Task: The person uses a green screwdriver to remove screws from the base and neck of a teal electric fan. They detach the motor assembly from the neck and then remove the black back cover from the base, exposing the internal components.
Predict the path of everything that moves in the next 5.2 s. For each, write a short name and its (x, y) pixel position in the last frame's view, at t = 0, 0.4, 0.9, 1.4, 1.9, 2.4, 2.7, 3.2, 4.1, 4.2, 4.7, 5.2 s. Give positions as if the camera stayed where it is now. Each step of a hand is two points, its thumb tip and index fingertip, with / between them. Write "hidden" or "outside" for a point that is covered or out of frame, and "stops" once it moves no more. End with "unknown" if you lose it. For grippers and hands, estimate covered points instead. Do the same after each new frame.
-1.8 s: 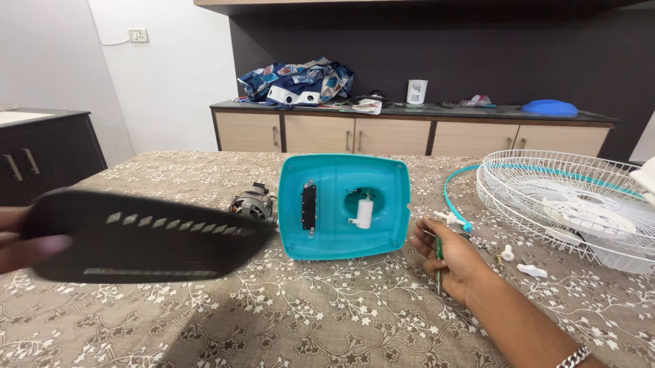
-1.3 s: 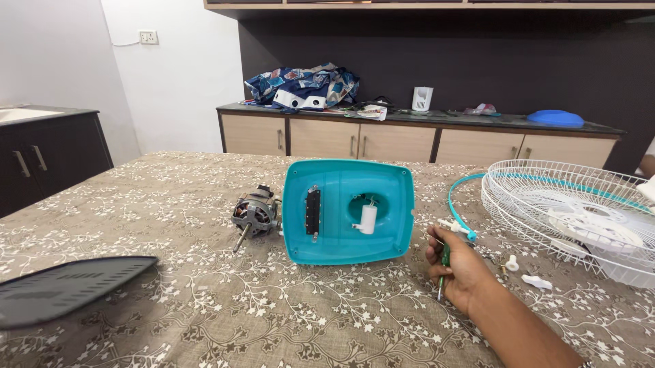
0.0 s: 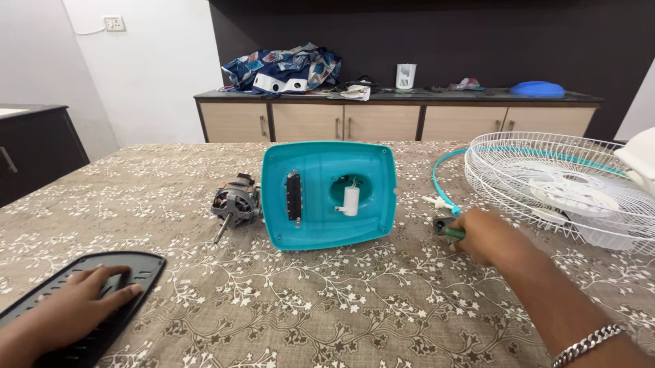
black slotted cover plate: (74, 309) (95, 318) (99, 320) (84, 323) stops
green screwdriver: (455, 234) (453, 226) (452, 230) (437, 210) (277, 257) (317, 227) (334, 257) (351, 268) (370, 252) (371, 251) (425, 229) (423, 223)
bunch of small screws: hidden hidden hidden hidden (264, 293) hidden hidden hidden (135, 280) stops
left hand: (138, 289)/(121, 275) (151, 303)/(135, 280) (146, 308)/(138, 286) (145, 266)/(132, 265) (238, 270)/(282, 250) (206, 260)/(195, 268) (156, 243)/(150, 261) (164, 238)/(155, 253) (135, 292)/(135, 274) (139, 288)/(136, 275) (207, 201)/(211, 194) (280, 209)/(279, 219)
right hand: (454, 250)/(448, 234) (455, 249)/(452, 240) (467, 250)/(466, 245) (434, 235)/(427, 229) (282, 295)/(275, 280) (289, 261)/(294, 249) (312, 289)/(314, 275) (331, 296)/(333, 285) (348, 270)/(347, 267) (350, 268)/(349, 266) (431, 193)/(427, 211) (432, 192)/(411, 206)

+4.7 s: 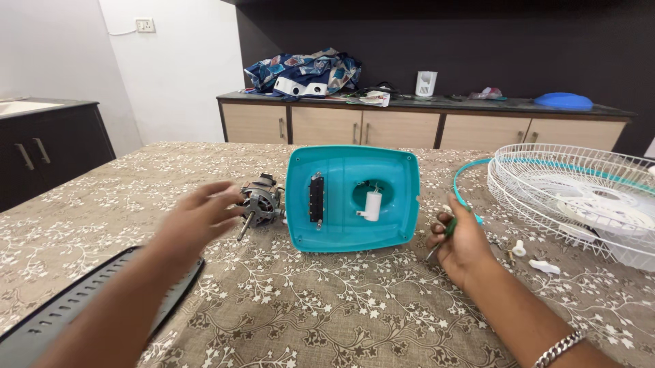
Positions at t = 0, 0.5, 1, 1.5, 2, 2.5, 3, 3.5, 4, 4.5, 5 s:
green screwdriver: (445, 235) (445, 229) (375, 201) (348, 182) (344, 194) (337, 205) (338, 206) (326, 197) (324, 195) hidden hidden
teal fan base: (352, 198) (359, 205) (356, 212) (347, 203) (344, 208) stops
left hand: (234, 193)/(235, 187) (301, 206)/(299, 215) (336, 202)/(325, 175) (321, 188)/(314, 178) (319, 193)/(312, 180) (316, 195)/(312, 180) (316, 194)/(309, 183) (313, 195)/(310, 186) (315, 193)/(307, 182) (313, 192)/(306, 190) (314, 198)/(309, 181)
right hand: (453, 199)/(449, 217) (456, 198)/(433, 211) (366, 208)/(357, 191) (328, 182)/(339, 177) (324, 195)/(336, 189) (319, 206)/(331, 197) (320, 207)/(332, 197) (313, 210)/(320, 185) (317, 205)/(314, 181) (321, 210)/(302, 186) (316, 210)/(303, 186)

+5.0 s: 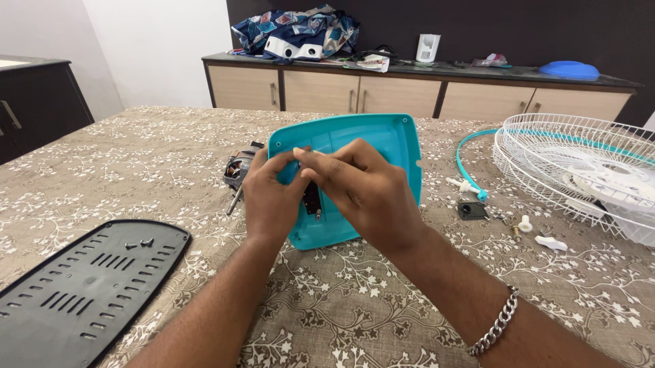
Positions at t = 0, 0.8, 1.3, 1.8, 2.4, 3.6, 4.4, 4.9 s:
right hand: (313, 182)/(299, 153) (320, 180)/(306, 149) (320, 182)/(317, 146) (336, 171)/(316, 141) (320, 184)/(302, 164) (314, 187)/(325, 170) (322, 183)/(314, 152) (313, 195)/(300, 171)

